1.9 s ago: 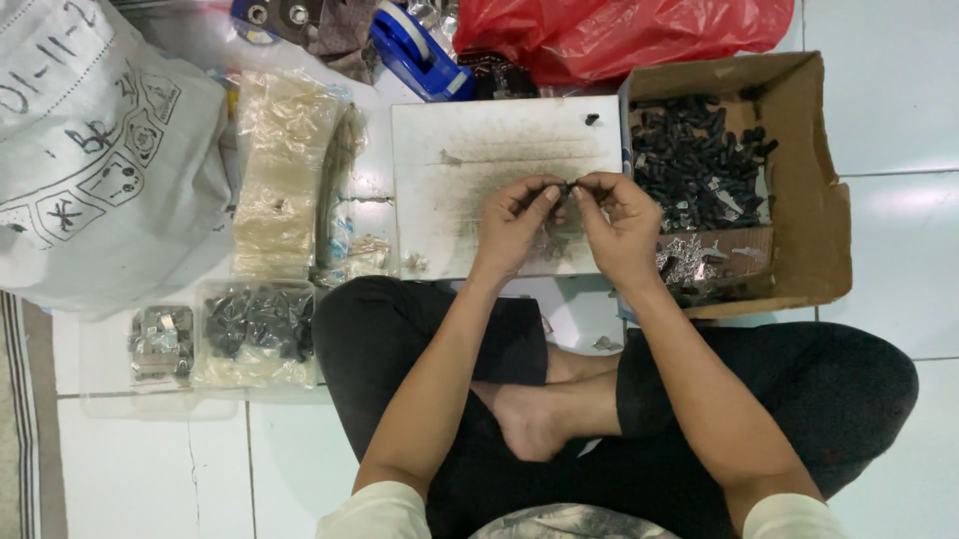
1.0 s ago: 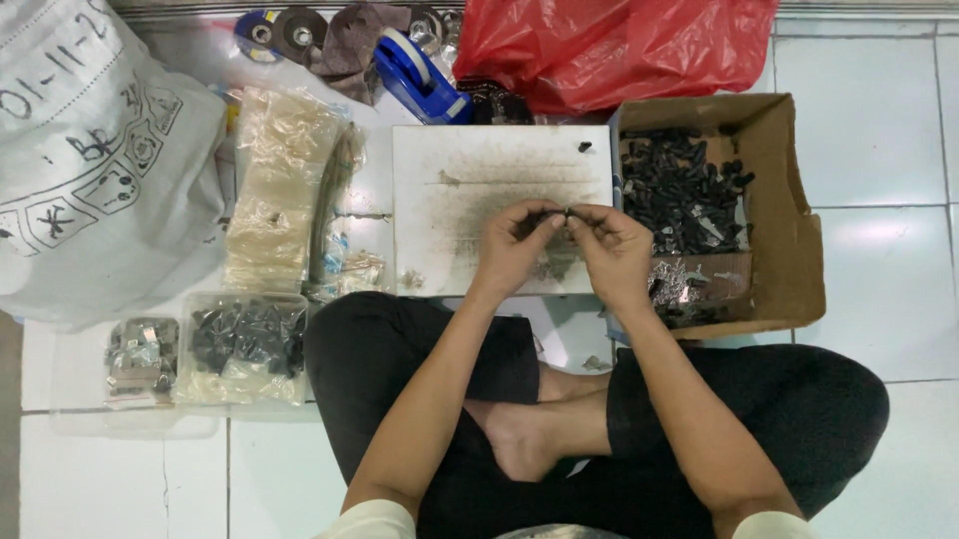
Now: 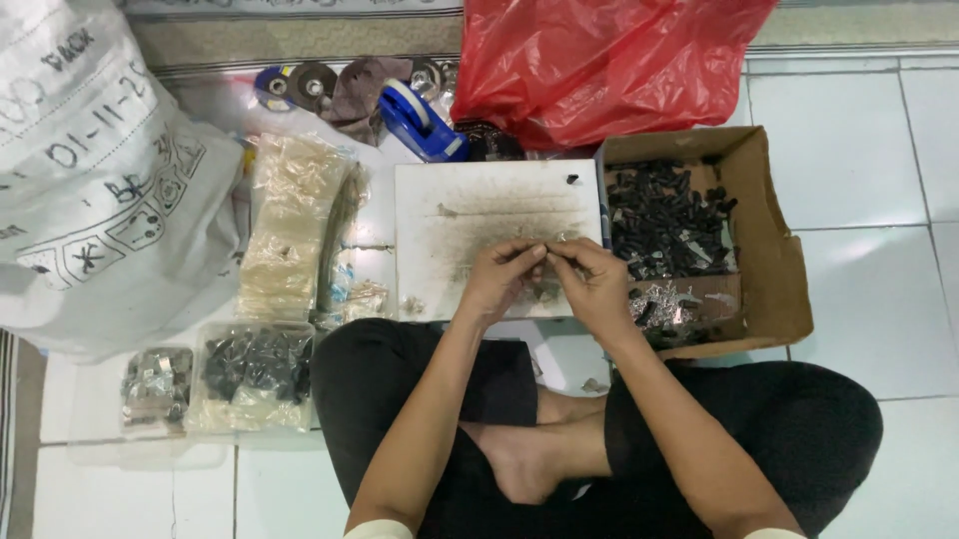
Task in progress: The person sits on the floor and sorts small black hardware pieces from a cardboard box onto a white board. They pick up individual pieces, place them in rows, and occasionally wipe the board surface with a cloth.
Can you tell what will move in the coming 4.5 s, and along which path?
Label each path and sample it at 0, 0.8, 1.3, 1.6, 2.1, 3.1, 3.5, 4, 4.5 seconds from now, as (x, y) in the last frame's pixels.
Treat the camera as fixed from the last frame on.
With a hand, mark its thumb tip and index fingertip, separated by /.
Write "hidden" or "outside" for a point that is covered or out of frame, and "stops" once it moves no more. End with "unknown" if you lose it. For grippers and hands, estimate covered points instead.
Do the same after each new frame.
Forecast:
small black hardware piece: (545, 247) (559, 185) (552, 181) (551, 181) (562, 181) stops
left hand: (547, 249)/(547, 244) (549, 245)/(542, 212) (553, 254)/(539, 214) (556, 254)/(544, 219) (558, 252)/(550, 266) (642, 231)/(644, 230) (669, 223)/(669, 220) (670, 236)/(668, 219) (661, 237)/(670, 232)
right hand: (549, 254)/(544, 246) (562, 189)/(558, 182) (556, 186)/(554, 179) (555, 187)/(551, 177) (633, 200)/(634, 187) (717, 252)/(704, 236) (732, 248)/(724, 236) (672, 262)/(666, 270) (698, 251)/(690, 251)

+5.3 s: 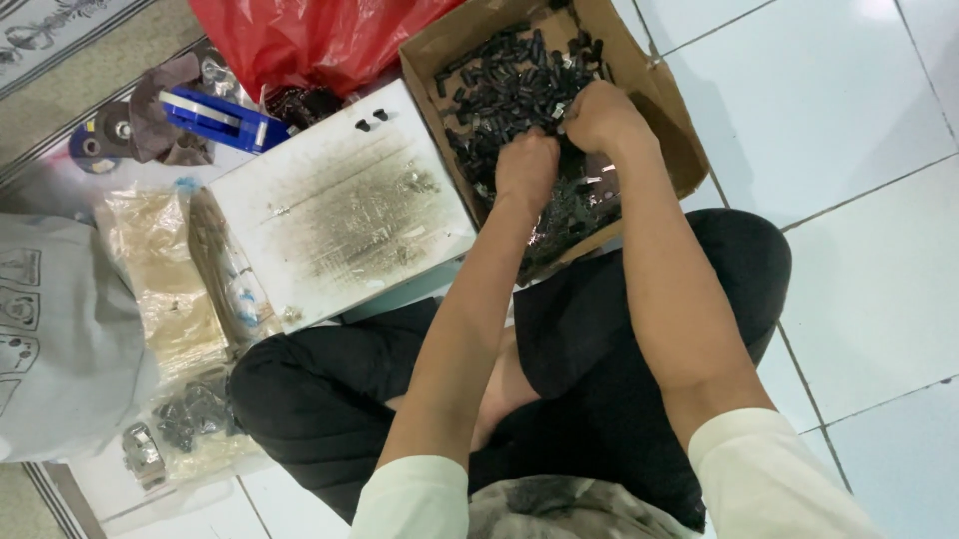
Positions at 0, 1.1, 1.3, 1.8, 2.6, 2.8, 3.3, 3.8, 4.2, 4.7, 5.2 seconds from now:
small black hardware piece: hidden hidden hidden (380, 232) (382, 229) (382, 229) (383, 227) (388, 225) (389, 231) (365, 208) (354, 137)
left hand: (531, 160)/(543, 162) (516, 128)/(521, 116) (498, 143)/(487, 114) (377, 239)/(375, 220) (376, 234)/(372, 222) (379, 233)/(375, 224) (381, 230)/(376, 218) (383, 227)/(379, 217) (382, 233)/(378, 222) (357, 223)/(348, 199) (363, 228)/(340, 188)
right hand: (570, 122)/(584, 123) (540, 113)/(534, 105) (526, 109)/(518, 109) (409, 205)/(403, 202) (389, 228)/(384, 230) (392, 230)/(391, 232) (390, 227)/(384, 225) (397, 220)/(393, 221) (395, 228)/(394, 230) (379, 206)/(377, 199) (361, 140)/(354, 132)

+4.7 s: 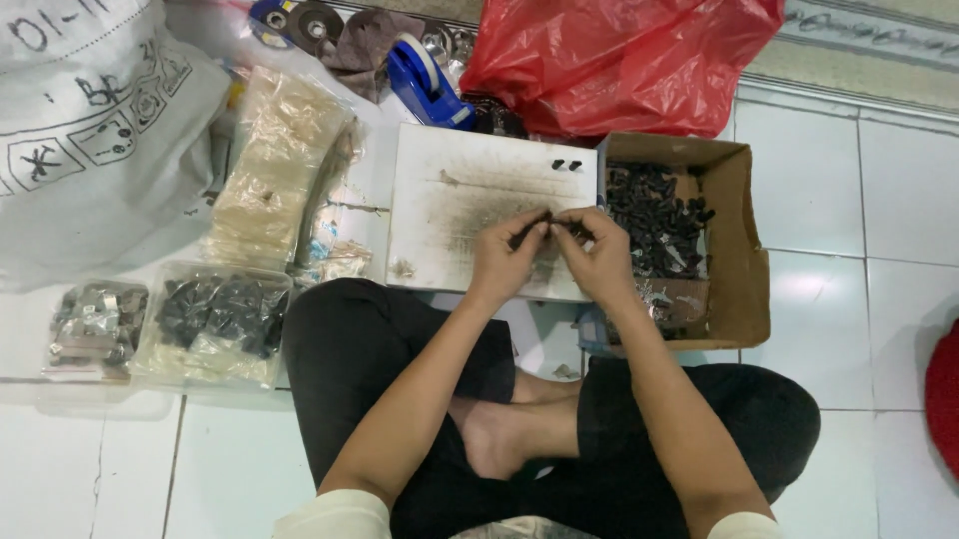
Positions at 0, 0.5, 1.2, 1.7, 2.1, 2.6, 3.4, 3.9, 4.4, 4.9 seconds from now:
small black hardware piece: (548, 217) (543, 161) stops
left hand: (543, 224)/(546, 203) (540, 232)/(527, 190) (553, 234)/(547, 207) (562, 237)/(558, 243) (586, 260)/(596, 250) (628, 207)/(626, 210) (677, 226)/(673, 222) (654, 242)/(649, 234) (656, 241)/(661, 229) (646, 223)/(645, 222)
right hand: (558, 223)/(559, 217) (546, 166)/(550, 158) (564, 169)/(567, 154) (688, 288)/(702, 289) (665, 259)/(655, 251) (690, 258)/(682, 244) (689, 233)/(678, 225) (651, 245)/(645, 253) (673, 236)/(660, 236) (686, 230)/(679, 227)

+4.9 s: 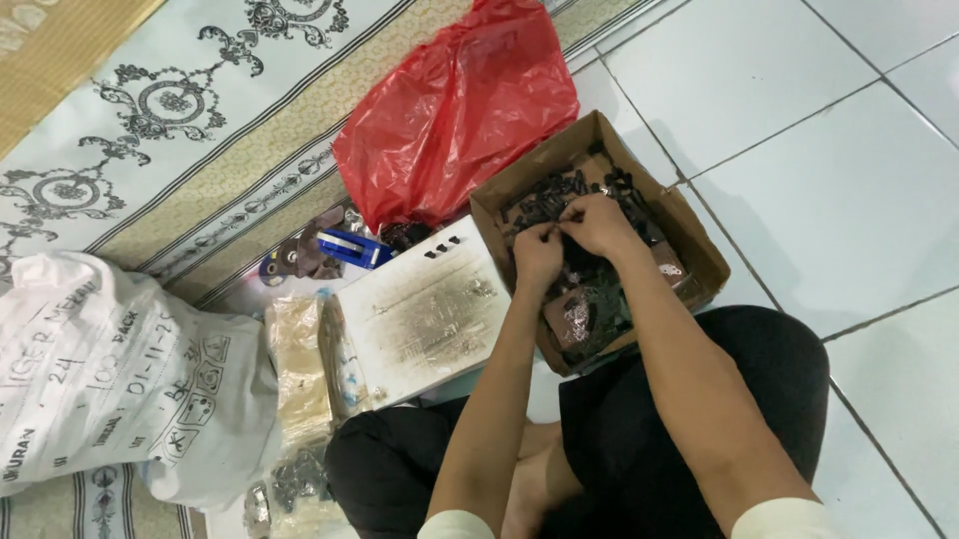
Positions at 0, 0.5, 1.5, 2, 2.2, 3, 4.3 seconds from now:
small black hardware piece: hidden hidden (382, 318) (372, 322) (373, 327) (390, 320) (406, 264)
left hand: (552, 230)/(558, 226) (561, 244)/(562, 246) (380, 321)/(382, 310) (364, 325)/(366, 314) (369, 327)/(367, 316) (385, 323)/(385, 312) (407, 312)/(397, 285)
right hand: (561, 225)/(563, 223) (590, 238)/(593, 240) (411, 309)/(407, 312) (385, 316)/(383, 322) (384, 320)/(383, 325) (401, 316)/(399, 318) (415, 263)/(410, 258)

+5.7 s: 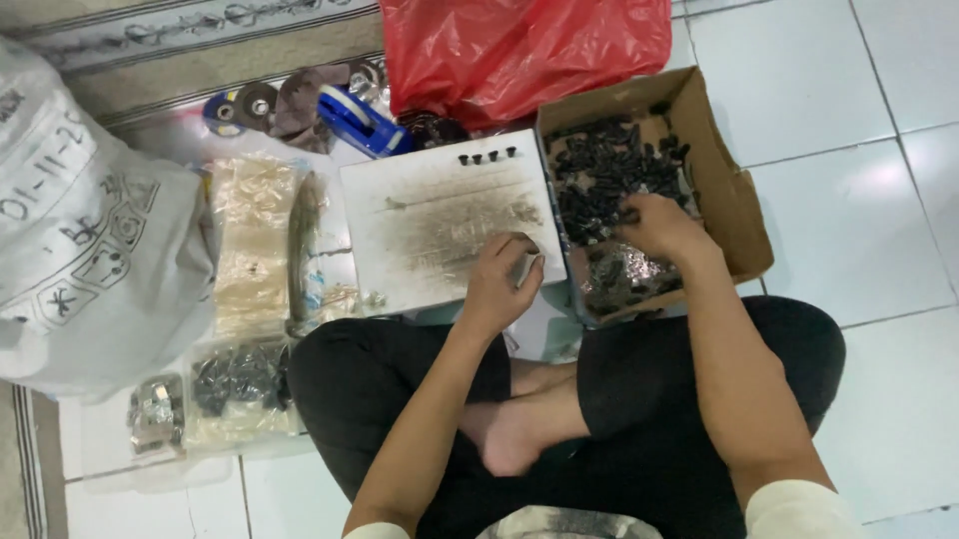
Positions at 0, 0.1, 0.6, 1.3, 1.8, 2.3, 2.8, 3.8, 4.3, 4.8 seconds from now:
left hand: (539, 254)/(538, 253) (557, 249)/(561, 243) (590, 188)/(591, 186) (609, 176)/(607, 169) (626, 173)/(626, 166) (609, 192)/(608, 194) (626, 197)/(621, 196) (442, 231)/(447, 219) stops
right hand: (621, 232)/(623, 215) (627, 222)/(623, 205) (643, 207)/(642, 192) (645, 183)/(642, 172) (640, 172)/(634, 170) (638, 184)/(636, 193) (644, 170)/(638, 178) (464, 223)/(459, 227) (458, 228)/(454, 231) (461, 232)/(459, 233)

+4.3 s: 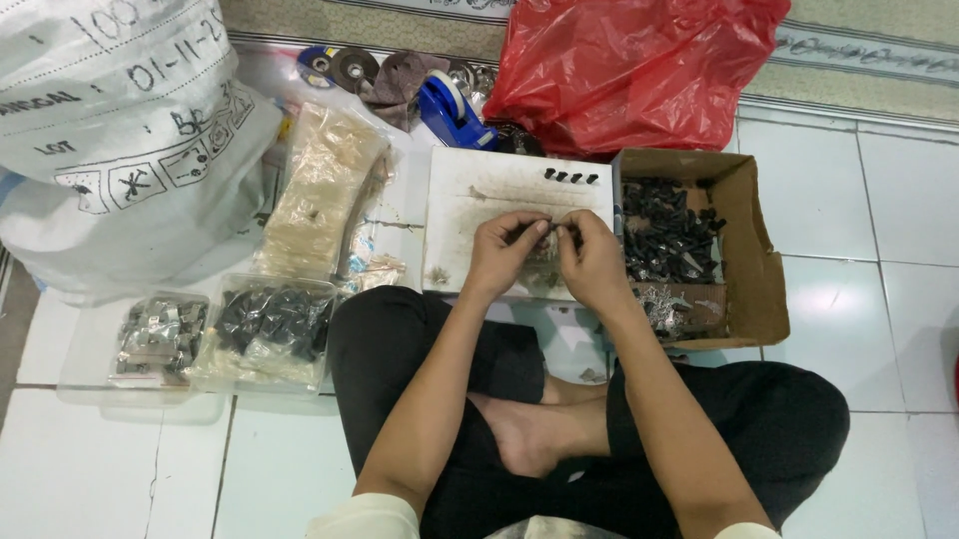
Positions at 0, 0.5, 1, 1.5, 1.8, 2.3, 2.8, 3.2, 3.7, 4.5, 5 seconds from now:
small black hardware piece: (553, 223) (555, 226) (557, 223) (558, 224) (553, 218) (538, 172) stops
left hand: (549, 223)/(553, 218) (551, 226)/(557, 220) (548, 224)/(554, 216) (554, 225)/(557, 218) (547, 222)/(552, 207) (544, 227)/(523, 187) (548, 227)/(528, 192) (559, 228)/(552, 239) (607, 265)/(611, 253) (628, 229)/(624, 231) (671, 232)/(670, 226)
right hand: (565, 225)/(559, 227) (563, 231)/(557, 231) (568, 230)/(560, 226) (564, 231)/(559, 230) (557, 226)/(557, 219) (545, 176)/(547, 167) (542, 179)/(544, 164) (628, 186)/(632, 172) (674, 274)/(672, 259) (679, 253)/(676, 242) (684, 236)/(677, 232)

